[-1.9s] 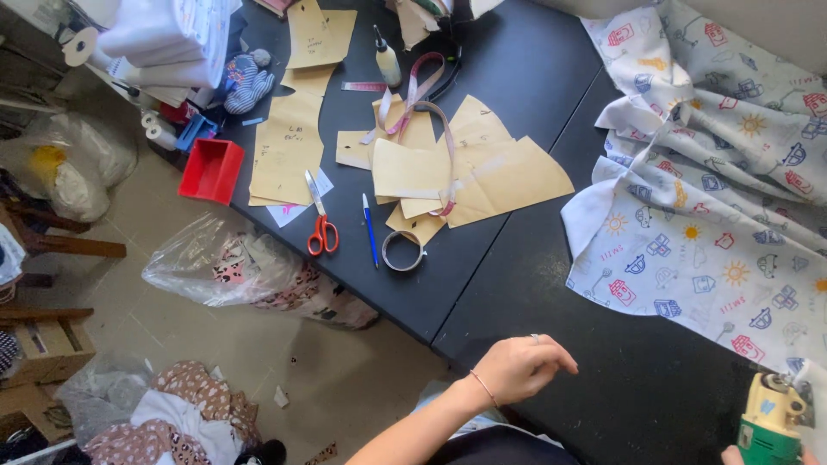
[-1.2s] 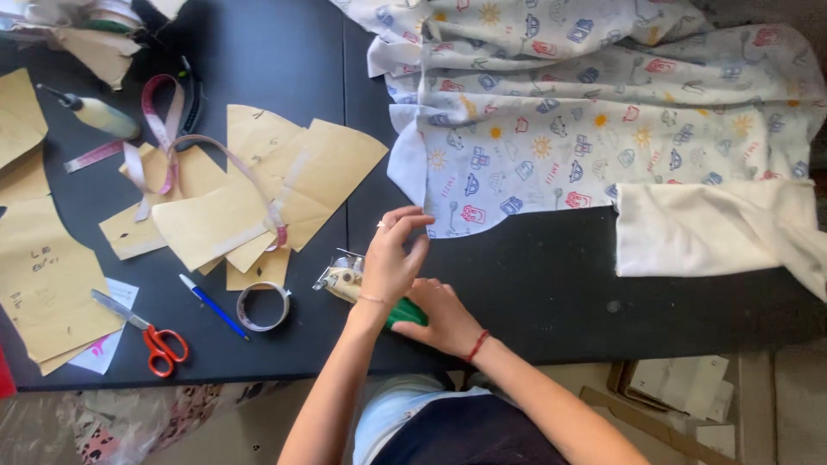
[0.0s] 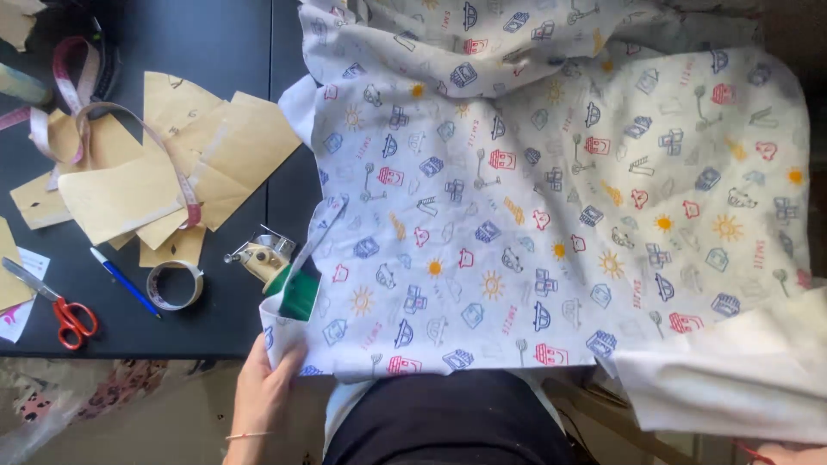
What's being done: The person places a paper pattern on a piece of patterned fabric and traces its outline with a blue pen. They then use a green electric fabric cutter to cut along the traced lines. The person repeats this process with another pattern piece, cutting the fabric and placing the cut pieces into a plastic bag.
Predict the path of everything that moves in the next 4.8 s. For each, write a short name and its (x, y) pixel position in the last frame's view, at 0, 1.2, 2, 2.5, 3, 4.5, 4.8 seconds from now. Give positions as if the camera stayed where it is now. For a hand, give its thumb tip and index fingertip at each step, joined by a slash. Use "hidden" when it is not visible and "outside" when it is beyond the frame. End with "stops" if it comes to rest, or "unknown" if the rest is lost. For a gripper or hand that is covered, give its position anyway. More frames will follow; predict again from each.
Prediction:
printed fabric with white reverse: (556, 220) (520, 113) (504, 111) outside (554, 125) (517, 159) (518, 159)
left hand: (301, 349)/(296, 331) (246, 104)/(241, 96) (345, 181)/(341, 199) outside (344, 203)/(352, 201) (345, 139)/(328, 142) (354, 111)/(338, 111)

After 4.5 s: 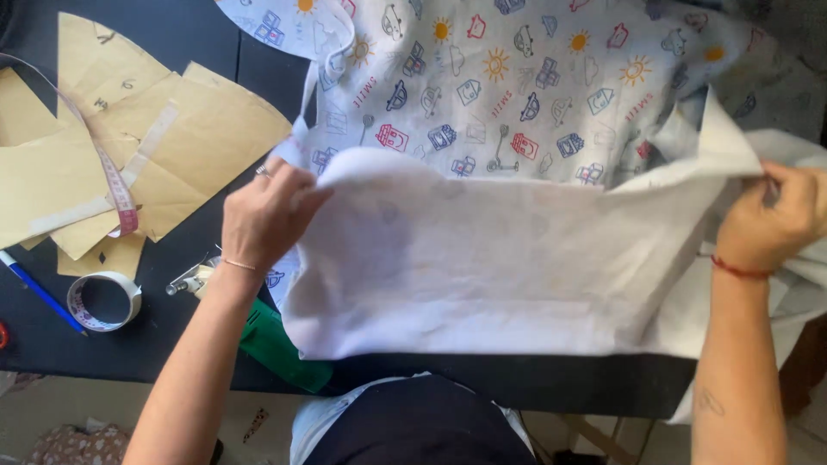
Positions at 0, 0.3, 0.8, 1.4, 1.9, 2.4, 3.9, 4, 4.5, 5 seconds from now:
printed fabric with white reverse: (530, 220) (528, 209) (551, 209) (540, 229) (521, 220) (526, 175) (491, 131) (482, 134) (418, 125) (418, 125)
left hand: (331, 191)/(309, 190) (347, 143)/(326, 142) (473, 215)/(483, 181) (423, 321)/(409, 269) (360, 342)/(378, 313) (338, 164)/(329, 161) (300, 202)/(302, 170) (294, 251)/(305, 234) outside outside
right hand: (763, 187)/(756, 177) (709, 147)/(710, 136) (483, 237)/(496, 190) (545, 326)/(578, 294) (657, 356)/(637, 343) (682, 209)/(696, 198) (502, 229)/(530, 195) (475, 250)/(501, 220) (206, 401)/(190, 392) (129, 450)/(122, 434)

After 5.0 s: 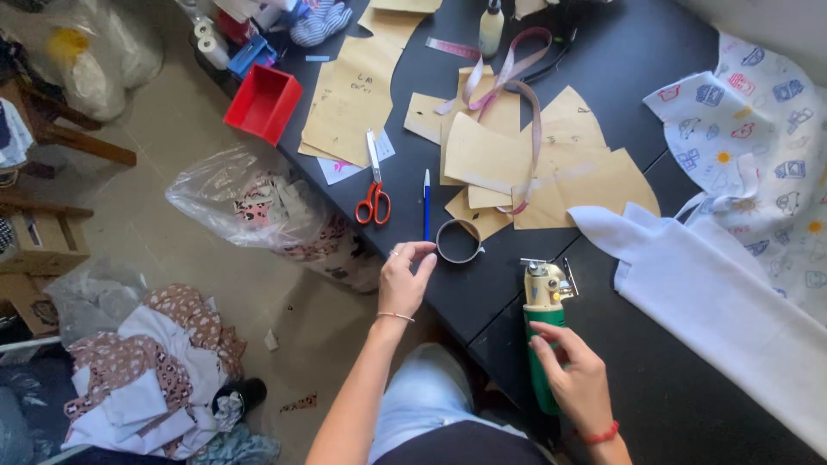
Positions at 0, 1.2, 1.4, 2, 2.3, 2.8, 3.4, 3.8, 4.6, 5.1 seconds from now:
printed fabric with white reverse: (737, 265) (737, 265) (737, 265) (737, 265) (737, 265) (737, 265) (737, 265) (737, 265) outside outside
paper pattern marked ESP: (351, 101) (427, 174) (412, 113) (461, 180) (646, 288) (736, 324) (746, 325) (740, 315) (795, 296) (795, 299)
paper pattern marked DEL: hidden (286, 20) (286, 20) (363, 104) (369, 80) (601, 179) (614, 173) stops
blue pen: (426, 207) (492, 168) (461, 194) (542, 203) (766, 362) outside outside outside (689, 222) (711, 289)
left hand: (428, 256)/(431, 249) (345, 95)/(347, 97) (356, 104)/(357, 95) (348, 125)/(323, 83) (350, 79)/(338, 81) (600, 180)/(581, 181) (732, 343)/(761, 317) (743, 358)/(770, 316) (710, 275)/(723, 266) (706, 299)/(715, 285)
right hand: (535, 344)/(530, 330) (427, 178)/(434, 168) (424, 187)/(438, 169) (507, 200)/(515, 197) (711, 327)/(735, 331) (817, 367)/outside (810, 358)/outside (803, 357)/outside (683, 238)/(698, 213) (706, 265)/(706, 260)

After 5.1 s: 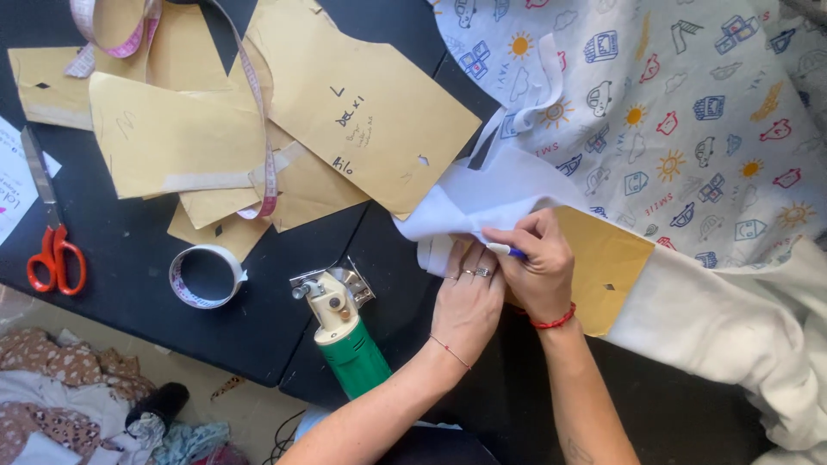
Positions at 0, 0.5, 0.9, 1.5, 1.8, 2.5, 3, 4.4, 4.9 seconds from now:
printed fabric with white reverse: (678, 213) (715, 260) stops
paper pattern marked ESP: (581, 265) (534, 256) (555, 258) stops
blue pen: (509, 251) (625, 255) (500, 235) (511, 207) (544, 194) (654, 245) (668, 244) (619, 321) (609, 361)
pink and white measuring tape: (239, 45) (239, 45) (239, 45) (239, 45) (239, 45) (239, 45) (239, 45) (104, 123) (187, 86)
left hand: (499, 275)/(507, 254) (514, 279)/(532, 251) (512, 301)/(522, 277) (514, 304)/(528, 276) (514, 304)/(530, 270) (520, 299)/(536, 270) (570, 294)/(608, 258) (320, 226)/(322, 227) (127, 5)/(124, 2)
right hand: (491, 235)/(488, 231) (638, 225)/(592, 203) (479, 256)/(472, 248) (478, 216)/(475, 212) (514, 194)/(509, 191) (623, 231)/(619, 227) (645, 231)/(640, 225) (595, 299)/(608, 314) (591, 344)/(598, 348)

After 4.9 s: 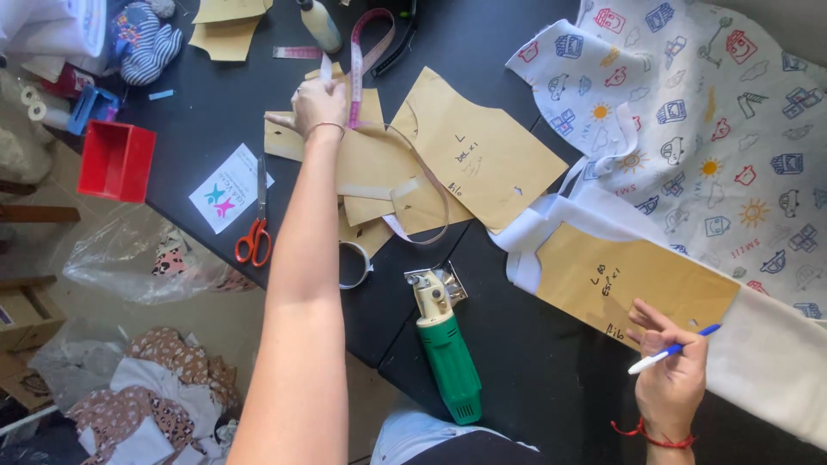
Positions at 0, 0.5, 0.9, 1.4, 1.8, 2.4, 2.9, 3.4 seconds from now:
paper pattern marked ESP: (629, 287) (629, 287) (629, 287) (629, 287) (629, 287) (629, 287) (629, 287) (646, 293)
blue pen: (673, 349) (747, 367) (800, 385) (794, 377) outside (779, 409) (773, 408) (765, 388)
pink and white measuring tape: (368, 127) (691, 225) (667, 234) (713, 242) (712, 244) (737, 252) (762, 262) (735, 260)
left hand: (349, 83)/(344, 83) (649, 321)/(656, 308) (666, 305)/(664, 300) (694, 322)/(702, 315) (723, 337)/(734, 334) (734, 337)/(750, 346) (690, 390)/(684, 377) (670, 369)/(712, 345)
right hand: (655, 331)/(663, 338) (725, 328)/(719, 344) (763, 354)/(790, 375) (755, 348)/(777, 366) outside (775, 376)/(783, 378) (754, 372)/(772, 386) (739, 359)/(770, 378)

